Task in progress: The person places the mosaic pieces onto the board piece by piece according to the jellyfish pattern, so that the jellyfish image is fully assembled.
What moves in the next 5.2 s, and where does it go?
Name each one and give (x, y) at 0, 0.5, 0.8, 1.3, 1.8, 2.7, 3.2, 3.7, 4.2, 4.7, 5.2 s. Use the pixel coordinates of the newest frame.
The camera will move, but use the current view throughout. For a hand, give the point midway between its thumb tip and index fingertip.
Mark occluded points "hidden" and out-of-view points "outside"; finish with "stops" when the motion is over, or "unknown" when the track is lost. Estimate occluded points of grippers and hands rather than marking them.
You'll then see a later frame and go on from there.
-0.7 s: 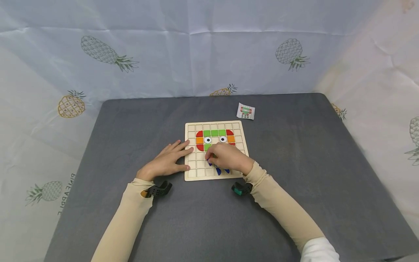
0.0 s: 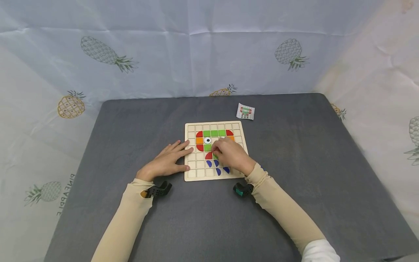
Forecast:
right hand: (212, 154) (213, 149) (210, 153) (214, 148) (217, 151) (248, 140) (245, 145) (248, 147) (259, 162) (259, 171) (260, 167)

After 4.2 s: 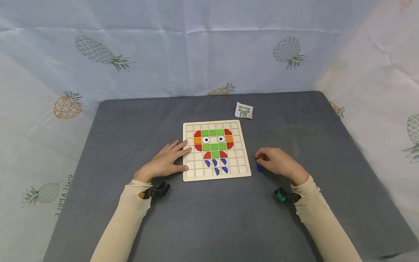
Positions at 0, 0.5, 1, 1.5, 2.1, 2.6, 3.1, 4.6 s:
blue semicircle mosaic piece: (260, 168) (259, 168) (258, 165) (245, 149) (224, 144) (211, 156) (208, 170) (207, 172)
right hand: (257, 161) (258, 170) (259, 166) (244, 150) (223, 145) (209, 155) (205, 169) (259, 115)

